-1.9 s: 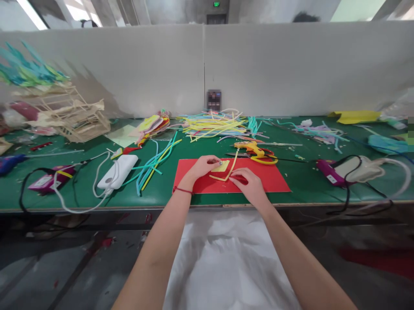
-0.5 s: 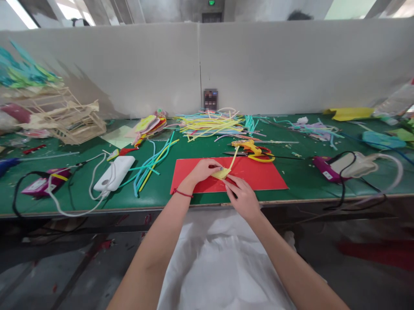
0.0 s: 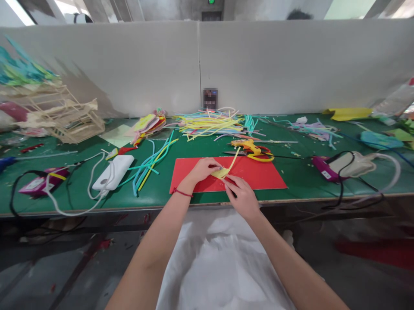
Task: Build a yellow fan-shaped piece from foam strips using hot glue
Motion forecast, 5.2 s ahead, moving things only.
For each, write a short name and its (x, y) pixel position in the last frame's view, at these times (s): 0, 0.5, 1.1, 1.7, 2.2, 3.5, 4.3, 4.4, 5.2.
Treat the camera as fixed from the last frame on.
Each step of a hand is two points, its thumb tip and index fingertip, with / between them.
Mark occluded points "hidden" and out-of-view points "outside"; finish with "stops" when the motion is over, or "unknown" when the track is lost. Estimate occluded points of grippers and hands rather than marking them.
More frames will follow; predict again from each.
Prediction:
short yellow foam strip: (234, 159) (234, 160) (232, 159) (230, 160) (230, 159) (245, 159) stops
left hand: (220, 168)/(223, 169) (220, 169)/(222, 169) (221, 170)/(220, 171) (221, 171)/(219, 172) (214, 163)/(217, 164) (222, 179)/(220, 175) (216, 180)/(217, 176) stops
right hand: (228, 187)/(221, 181) (228, 186)/(220, 180) (228, 186)/(221, 180) (228, 186)/(220, 180) (229, 186)/(221, 180) (227, 171)/(228, 172) stops

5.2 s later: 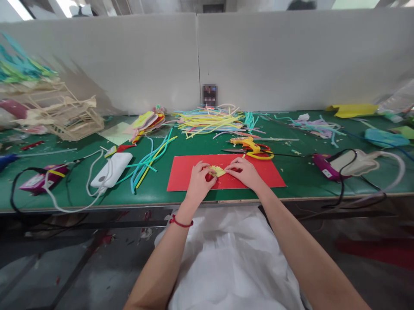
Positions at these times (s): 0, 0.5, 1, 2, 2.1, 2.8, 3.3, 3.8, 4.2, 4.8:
left hand: (213, 177)/(215, 174) (213, 177)/(216, 174) (213, 176)/(216, 174) (213, 177)/(215, 174) (213, 177)/(215, 174) (213, 177)/(212, 169) (212, 177)/(210, 168) (213, 177)/(210, 167) (195, 173)/(198, 163) (199, 175)/(205, 166)
right hand: (226, 169)/(224, 171) (226, 169)/(224, 170) (226, 169)/(225, 170) (225, 169)/(225, 170) (225, 169)/(225, 170) (228, 165)/(225, 166) (227, 167)/(222, 170) (228, 166)/(220, 165) (224, 174)/(216, 172) (223, 175)/(215, 173)

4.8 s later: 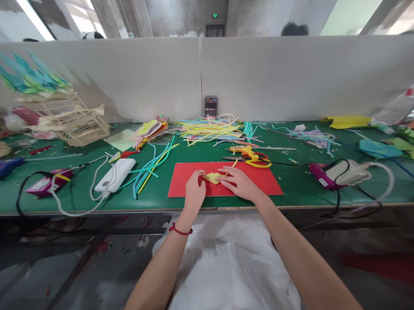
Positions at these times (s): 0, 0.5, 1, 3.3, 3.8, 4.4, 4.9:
short yellow foam strip: (235, 164) (234, 164) (234, 164) (230, 170) stops
orange hot glue gun: (245, 151) (245, 151) (245, 151) (236, 124) (234, 142) (227, 142) (235, 144)
right hand: (223, 183)/(215, 180) (222, 183)/(216, 181) (222, 184)/(216, 174) (242, 130)/(243, 131) (239, 144)/(240, 142) (230, 139)/(229, 140) (208, 143)/(202, 138)

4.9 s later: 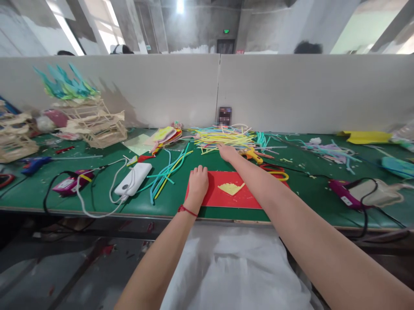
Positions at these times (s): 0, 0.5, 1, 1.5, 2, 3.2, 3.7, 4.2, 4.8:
yellow fan-shaped foam piece: (230, 189) (230, 189) (230, 189) (230, 189) (230, 189) (230, 186) (229, 184) (221, 182) (223, 173)
short yellow foam strip: (243, 185) (243, 185) (243, 185) (243, 185) (243, 185) (247, 177) (243, 173) (235, 174) (244, 170)
long yellow foam strip: hidden (224, 144) (232, 164) (329, 173) (305, 173) (318, 184) stops
yellow and red handled scissors: (272, 172) (272, 172) (272, 172) (272, 172) (272, 172) (273, 152) (287, 161) (278, 186) (277, 182)
left hand: (204, 175)/(206, 174) (203, 175)/(205, 173) (202, 174)/(205, 172) (202, 173)/(206, 172) (201, 174)/(206, 173) (231, 191)/(227, 183) (226, 189)/(227, 180) (218, 185)/(219, 176) (222, 175)/(220, 166)
right hand: (222, 151)/(217, 145) (219, 144)/(215, 144) (226, 164)/(222, 163) (278, 171)/(273, 162) (284, 175)/(283, 165) (277, 142)/(272, 136) (284, 155)/(280, 152) (270, 188)/(265, 185) (275, 191)/(275, 185)

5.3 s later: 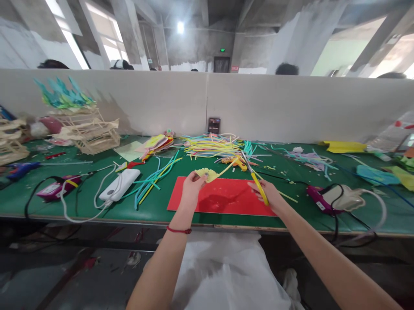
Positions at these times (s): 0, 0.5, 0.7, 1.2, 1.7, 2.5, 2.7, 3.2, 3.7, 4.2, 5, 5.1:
yellow fan-shaped foam piece: (207, 175) (215, 178) (214, 177) (212, 177) (213, 179) (203, 171) (208, 173) (211, 174) (211, 174) (209, 174) (217, 179) (219, 180)
short yellow foam strip: (226, 169) (241, 168) (242, 170) (243, 173) (243, 173) (230, 163) (237, 166) (241, 169) (224, 169) stops
yellow and red handled scissors: (254, 177) (254, 172) (254, 173) (255, 176) (256, 180) (240, 192) (239, 190) (240, 191) (241, 191) (239, 182) hidden hidden
left hand: (209, 174)/(204, 172) (220, 177)/(213, 174) (223, 180)/(217, 174) (223, 180)/(219, 178) (224, 181)/(221, 181) (214, 172)/(211, 172) (219, 174)/(216, 174) (222, 177)/(219, 177) (223, 178)/(219, 178) (220, 177)/(217, 178) (219, 176)/(218, 178) (214, 174)/(213, 175)
right hand: (246, 184)/(253, 185) (230, 172)/(234, 175) (230, 173)/(234, 176) (230, 174)/(236, 178) (231, 174)/(237, 179) (234, 195)/(243, 203) (234, 194)/(241, 202) (235, 194)/(241, 203) (235, 195)/(245, 203) (239, 183)/(240, 181) (223, 180)/(225, 182) (224, 181)/(226, 183)

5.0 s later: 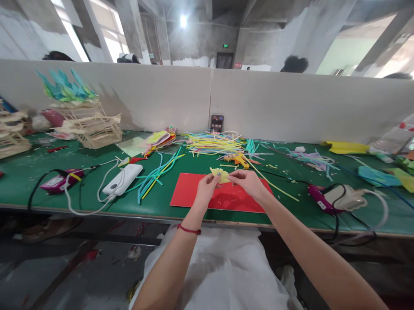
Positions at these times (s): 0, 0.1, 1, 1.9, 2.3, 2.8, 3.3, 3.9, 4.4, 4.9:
yellow fan-shaped foam piece: (220, 176) (221, 177) (222, 178) (220, 180) (220, 180) (219, 184) (220, 184) (219, 182) (217, 184) (218, 186)
long yellow foam strip: (272, 184) (272, 184) (272, 184) (272, 184) (272, 184) (272, 184) (272, 184) (249, 160) (264, 165) (291, 192)
left hand: (223, 173)/(221, 175) (217, 171)/(216, 171) (218, 172)/(214, 173) (221, 174)/(218, 176) (218, 173)/(216, 175) (217, 180)/(213, 180) (217, 180)/(213, 180) (215, 178)/(210, 180) (213, 180)/(210, 181) (213, 183)/(212, 182)
right hand: (227, 177)/(228, 179) (227, 177)/(229, 180) (227, 178)/(229, 180) (227, 180)/(228, 182) (226, 181)/(226, 181) (220, 182)/(220, 183) (220, 181)/(220, 182) (247, 162)/(248, 157) (266, 165)/(262, 164) (243, 161)/(246, 159)

